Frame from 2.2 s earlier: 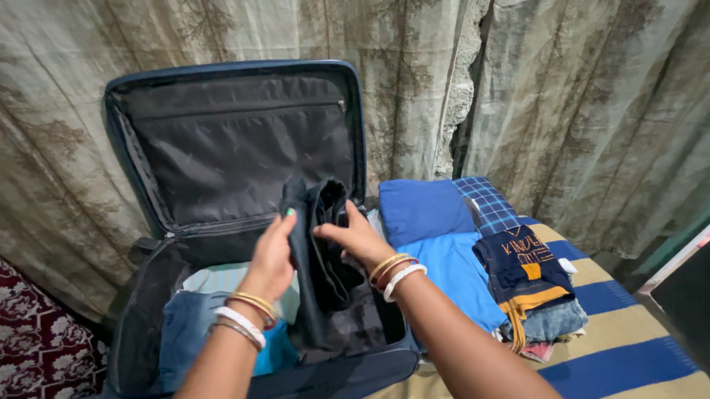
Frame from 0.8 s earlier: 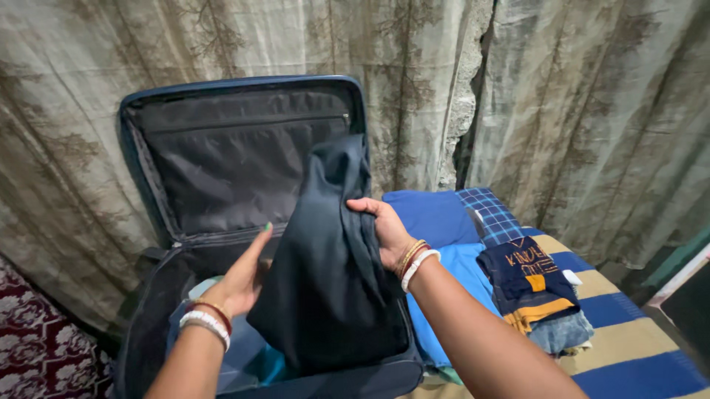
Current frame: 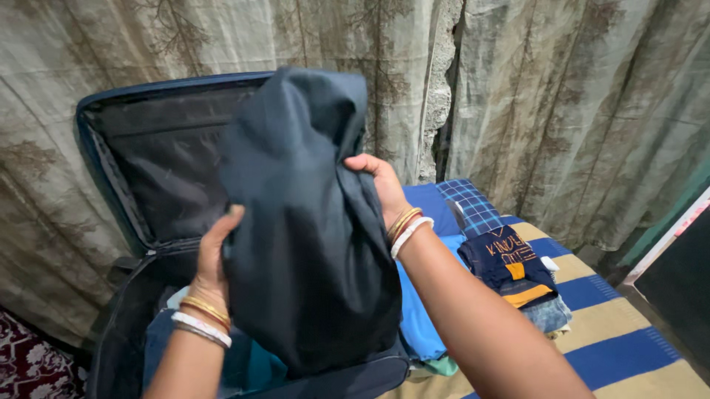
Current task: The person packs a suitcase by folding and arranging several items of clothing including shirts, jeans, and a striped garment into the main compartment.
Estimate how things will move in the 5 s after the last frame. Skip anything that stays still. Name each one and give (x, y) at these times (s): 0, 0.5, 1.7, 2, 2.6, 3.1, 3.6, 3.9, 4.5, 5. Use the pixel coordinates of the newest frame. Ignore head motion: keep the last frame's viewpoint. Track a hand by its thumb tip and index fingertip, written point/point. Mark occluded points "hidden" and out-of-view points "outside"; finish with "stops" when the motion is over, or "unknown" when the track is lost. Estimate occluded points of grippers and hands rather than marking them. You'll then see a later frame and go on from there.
dark grey trousers: (308, 222) (297, 258) (310, 268) (313, 278) (202, 235) (247, 236) (305, 252) (310, 263) (370, 230) (488, 207)
left hand: (239, 207)/(271, 207) (232, 212)/(248, 212) (279, 208)/(290, 206) (245, 201)/(245, 205) (265, 301)/(255, 284) (206, 254)/(251, 237) (267, 231)/(284, 232) (272, 240)/(292, 242) (332, 220)/(349, 218) (468, 194)/(470, 190)
right hand: (351, 160)/(320, 168) (342, 192)/(331, 197) (296, 242)/(289, 203) (307, 216)/(325, 207) (197, 270)/(199, 248) (267, 189)/(261, 205) (314, 210)/(344, 170) (306, 212)/(322, 187) (396, 199)/(379, 220) (515, 185)/(502, 194)

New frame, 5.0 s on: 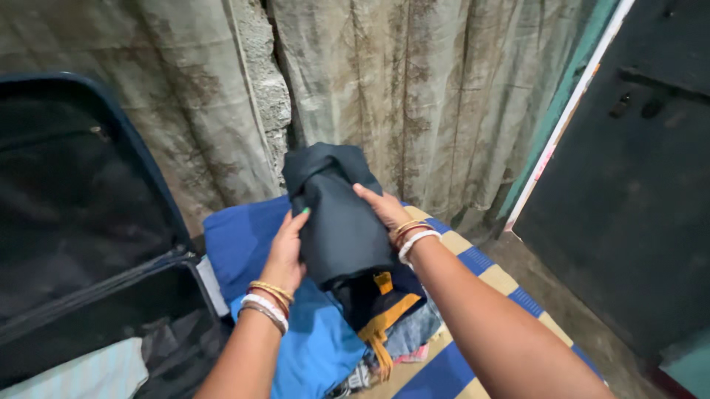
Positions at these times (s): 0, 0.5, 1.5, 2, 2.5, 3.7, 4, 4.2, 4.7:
left hand: (306, 211)/(312, 201) (300, 243)/(287, 217) (294, 212)/(287, 197) (275, 206)/(266, 184) (285, 243)/(270, 216) (306, 286)/(286, 260) stops
right hand: (358, 186)/(352, 196) (307, 214)/(329, 186) (297, 234)/(308, 190) (296, 233)/(305, 190) (300, 227)/(292, 200) (310, 258)/(323, 221) (320, 277)/(324, 240) stops

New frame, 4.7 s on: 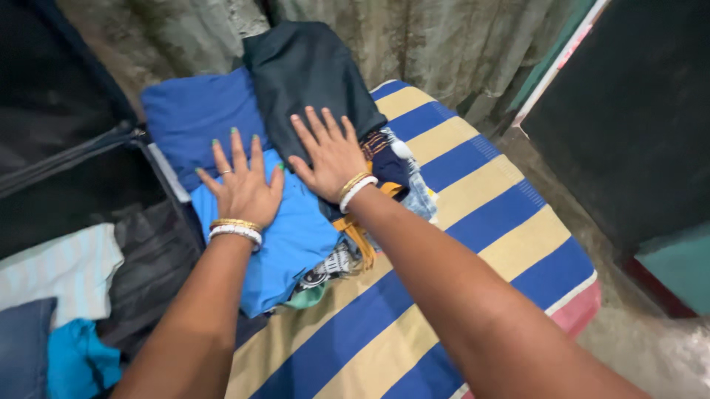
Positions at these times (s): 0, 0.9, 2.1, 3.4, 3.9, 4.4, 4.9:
ripped blue denim shorts: (24, 349) outside outside outside outside outside outside
left hand: (279, 170)/(254, 139) (5, 391)/outside outside outside outside outside outside
right hand: (294, 160)/(297, 115) (47, 323)/(8, 301) outside outside outside outside outside

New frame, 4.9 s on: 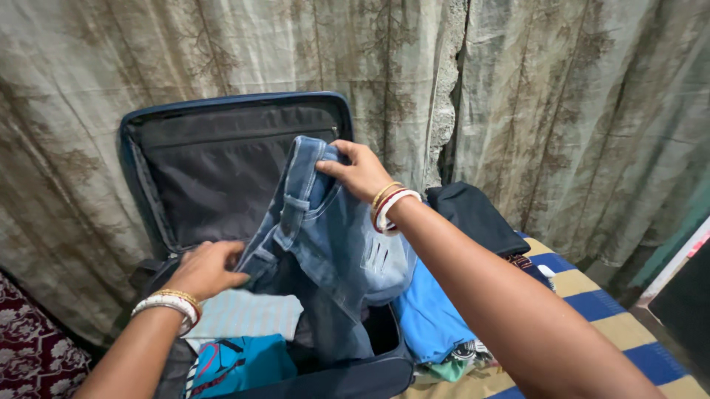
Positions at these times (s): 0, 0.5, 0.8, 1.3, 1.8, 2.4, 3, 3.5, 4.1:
ripped blue denim shorts: (322, 244) (295, 227) (299, 236) (309, 268) (285, 256) (295, 240) (324, 244) (323, 269) (287, 255)
left hand: (251, 277)/(244, 248) (199, 175)/(200, 175) (207, 173)/(209, 175) (273, 196)/(286, 178) (261, 175)/(259, 175) (246, 181)/(247, 174) (298, 265)/(303, 258) (288, 249)/(291, 236) (269, 218)/(282, 220)
right hand: (317, 165)/(318, 160) (365, 151)/(353, 139) (375, 152)/(363, 145) (319, 177)/(318, 169) (295, 207)/(296, 167) (315, 209)/(314, 188) (344, 185)/(332, 193) (352, 224)/(353, 236) (301, 246)/(296, 219)

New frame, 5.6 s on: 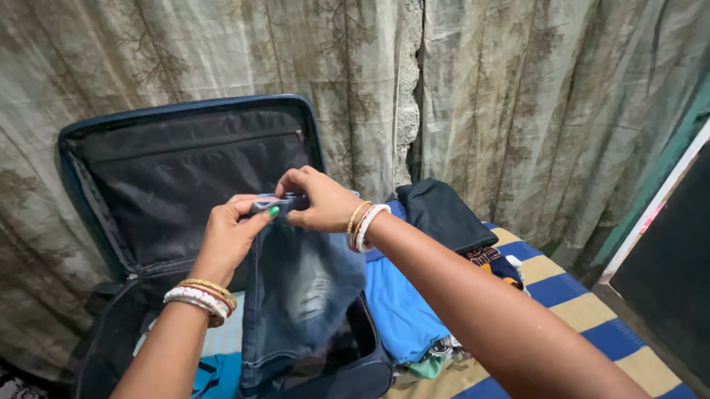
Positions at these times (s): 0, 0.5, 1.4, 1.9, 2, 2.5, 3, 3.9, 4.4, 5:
ripped blue denim shorts: (297, 283) (275, 263) (283, 283) (275, 259) (274, 269) (250, 298) (284, 295) (293, 303) (291, 289) (286, 277)
left hand: (272, 210)/(277, 204) (256, 189)/(257, 172) (245, 214)/(223, 181) (246, 239)/(253, 234) (234, 235)/(242, 228) (176, 242)/(197, 235) (233, 289)/(245, 285) (241, 279)/(256, 268) (257, 269)/(262, 271) (254, 242)/(245, 210)
right hand: (293, 218)/(283, 194) (311, 225)/(314, 200) (249, 210)/(257, 194) (287, 198)/(317, 151) (299, 209)/(337, 182) (298, 271)/(287, 270) (334, 245)/(318, 246) (314, 256)/(316, 257) (301, 261)/(298, 255) (308, 245)/(301, 221)

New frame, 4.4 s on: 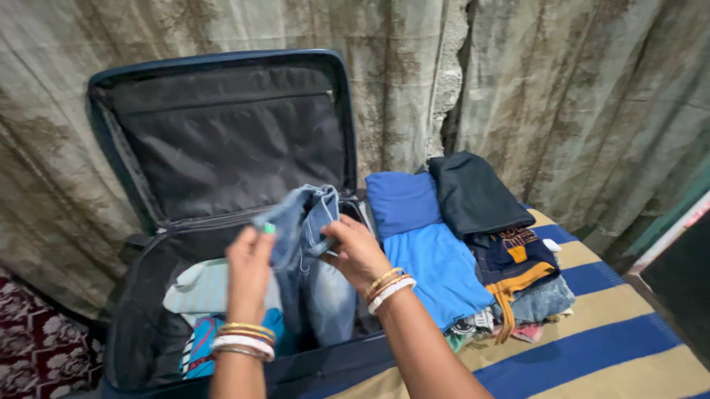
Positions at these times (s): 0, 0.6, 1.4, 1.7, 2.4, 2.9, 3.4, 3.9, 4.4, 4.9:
ripped blue denim shorts: (311, 255) (306, 243) (330, 254) (307, 261) (303, 228) (282, 198) (336, 248) (337, 218) (358, 205) (415, 230)
left hand: (276, 231)/(281, 234) (275, 203)/(266, 168) (271, 219)/(281, 211) (253, 227)/(264, 219) (246, 202)/(241, 181) (216, 163)/(234, 172) (335, 241)/(337, 208) (309, 191)/(322, 197) (360, 199)/(346, 174) (388, 218)/(403, 222)
right hand: (322, 227)/(319, 220) (331, 210)/(324, 183) (360, 164)/(342, 186) (347, 199)/(342, 185) (358, 187)/(363, 170) (335, 191)/(325, 187) (351, 188)/(347, 197) (354, 193)/(352, 188) (382, 168)/(374, 155) (459, 213)/(454, 210)

